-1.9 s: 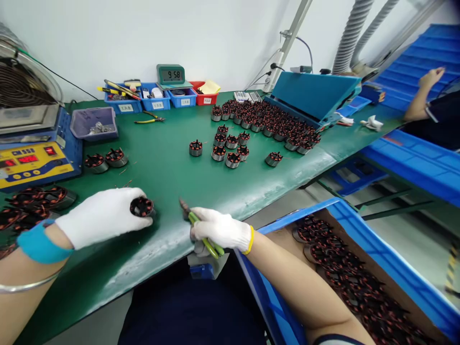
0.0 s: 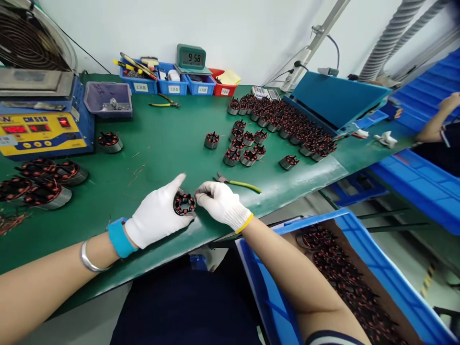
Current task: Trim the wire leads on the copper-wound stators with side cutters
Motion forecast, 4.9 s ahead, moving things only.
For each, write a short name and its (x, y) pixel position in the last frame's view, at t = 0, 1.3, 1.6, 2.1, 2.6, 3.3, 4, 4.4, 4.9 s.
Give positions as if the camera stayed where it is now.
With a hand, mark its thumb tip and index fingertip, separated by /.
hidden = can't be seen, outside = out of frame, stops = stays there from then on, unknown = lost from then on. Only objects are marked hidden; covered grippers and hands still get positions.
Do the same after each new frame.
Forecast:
copper-wound stator: (184, 204) (182, 202) (188, 205) (197, 207) (198, 210) (187, 209) (180, 208) (205, 207) (214, 212)
left hand: (193, 211)/(185, 173) (185, 213)/(178, 163) (182, 216)/(178, 164) (183, 216)/(186, 169) (179, 220)/(191, 173) (175, 224)/(192, 178) (184, 218)/(192, 181) (183, 221)/(189, 184) (187, 227)/(193, 187)
right hand: (198, 196)/(196, 198) (197, 199)/(190, 189) (194, 203)/(194, 198) (195, 203)/(196, 198) (196, 206)/(194, 201) (200, 206)/(196, 200) (205, 216)/(193, 198) (208, 210)/(196, 185) (202, 209)/(193, 189)

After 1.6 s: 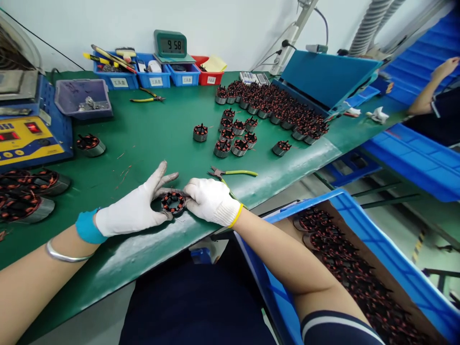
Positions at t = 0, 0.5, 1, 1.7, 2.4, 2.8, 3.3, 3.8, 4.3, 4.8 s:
copper-wound stator: (173, 203) (184, 204) (186, 208) (173, 208) (164, 208) (187, 204) (199, 208) (176, 208) (167, 208) (164, 213)
left hand: (173, 215)/(163, 162) (175, 215)/(173, 166) (171, 219)/(178, 170) (167, 224)/(180, 174) (176, 216)/(181, 178) (175, 219)/(173, 182) (180, 225)/(178, 184) (182, 221)/(182, 174) (186, 222)/(182, 181) (182, 218)/(180, 216)
right hand: (186, 200)/(186, 195) (187, 200)/(187, 194) (188, 203)/(186, 198) (192, 202)/(188, 197) (198, 212)/(184, 195) (200, 206)/(184, 181) (193, 205)/(182, 186) (206, 207)/(200, 184) (192, 212)/(190, 210) (193, 214)/(193, 218)

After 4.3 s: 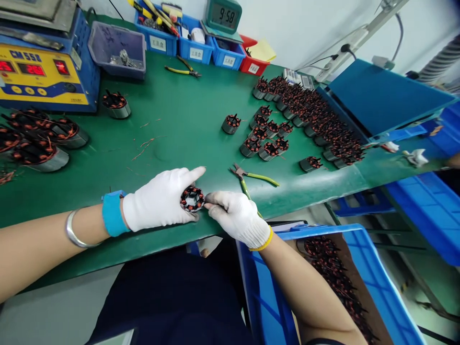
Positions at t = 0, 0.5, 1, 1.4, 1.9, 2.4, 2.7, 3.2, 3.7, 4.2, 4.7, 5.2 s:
copper-wound stator: (192, 199) (192, 205) (195, 208) (196, 207) (194, 206) (195, 201) (199, 192) (201, 199) (201, 217) (194, 200) (178, 190) (180, 180)
left hand: (198, 215)/(204, 170) (196, 210)/(196, 208) (201, 208)/(196, 210) (202, 207)/(197, 211) (203, 206)/(201, 207) (194, 194)/(192, 163) (198, 196)/(203, 182) (196, 179)/(195, 204) (193, 256)/(200, 234) (189, 199)/(199, 189) (186, 203)/(186, 182) (190, 184)/(186, 188)
right hand: (207, 206)/(204, 203) (209, 209)/(207, 213) (213, 204)/(215, 209) (219, 204)/(219, 201) (198, 212)/(206, 215) (208, 205)/(207, 210) (214, 200)/(213, 206) (219, 201)/(219, 208) (217, 206)/(219, 213) (213, 200)/(210, 198) (245, 185)/(250, 171) (244, 197)/(249, 178)

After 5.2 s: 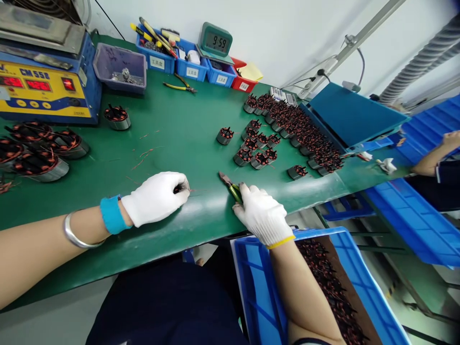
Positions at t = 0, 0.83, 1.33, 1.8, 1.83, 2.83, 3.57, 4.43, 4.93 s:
green-handled side cutters: (234, 191) (210, 220) (208, 218) (219, 204) (219, 203) (234, 183) (240, 183) stops
copper-wound stator: (178, 189) (179, 187) (178, 186) (164, 192) (162, 190) (223, 145) stops
copper-wound stator: (117, 118) (117, 118) (117, 118) (117, 118) (117, 118) (123, 117) (193, 203) (188, 203) (189, 207)
left hand: (189, 192)/(184, 196) (192, 187)/(189, 192) (194, 190)/(190, 194) (175, 205)/(173, 191) (177, 201)/(174, 188) (141, 130)/(118, 116) (191, 224)/(192, 170) (191, 211)/(197, 166) (190, 215)/(195, 163)
right hand: (239, 204)/(243, 186) (207, 229)/(197, 213) (207, 229)/(200, 221) unknown

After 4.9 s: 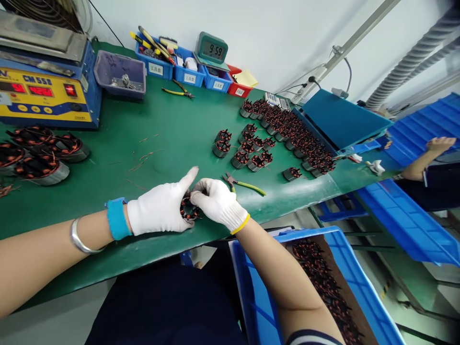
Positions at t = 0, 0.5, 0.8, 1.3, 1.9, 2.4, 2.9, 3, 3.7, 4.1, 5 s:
copper-wound stator: (189, 208) (188, 209) (188, 209) (191, 210) (191, 212) (193, 216) (191, 216) (193, 218) (199, 206) (205, 209) (195, 212)
left hand: (189, 216)/(194, 165) (189, 219)/(197, 169) (189, 218)/(198, 170) (198, 220)/(202, 202) (197, 213)/(198, 212) (196, 217)/(195, 215) (198, 215)/(195, 220) (197, 216)/(194, 220) (197, 202)/(196, 179) (195, 238)/(198, 231) (200, 220)/(204, 199)
right hand: (190, 195)/(193, 197) (211, 200)/(215, 205) (189, 239)/(198, 192) (206, 212)/(206, 215) (212, 209)/(212, 214) (204, 212)/(205, 219) (212, 208)/(213, 207) (201, 218)/(207, 219) (211, 211)/(208, 216) (219, 209)/(217, 213) (211, 215)/(208, 221)

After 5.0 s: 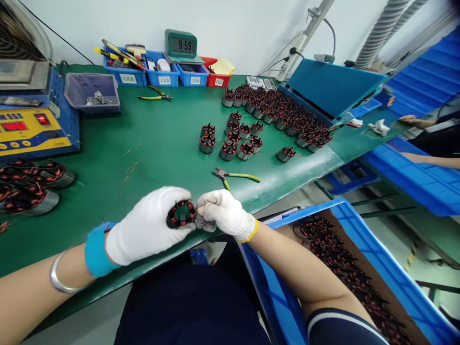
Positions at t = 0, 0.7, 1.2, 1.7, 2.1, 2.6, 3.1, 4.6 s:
green-handled side cutters: (229, 177) (226, 178) (228, 182) (222, 201) (201, 219) (199, 217) (228, 191) (235, 186)
copper-wound stator: (181, 214) (164, 203) (164, 199) (164, 198) (164, 198) (164, 199) hidden (198, 155)
left hand: (190, 220)/(191, 199) (174, 211)/(173, 199) (175, 200)/(172, 206) (178, 196)/(176, 203) (177, 196)/(178, 201) (178, 201)/(174, 199) unknown
right hand: (199, 213)/(198, 219) (222, 194)/(228, 170) (233, 193)/(235, 173) (219, 214)/(207, 188) (197, 230)/(187, 217) (198, 232)/(192, 224) (223, 195)/(216, 179) (143, 261)/(131, 220)

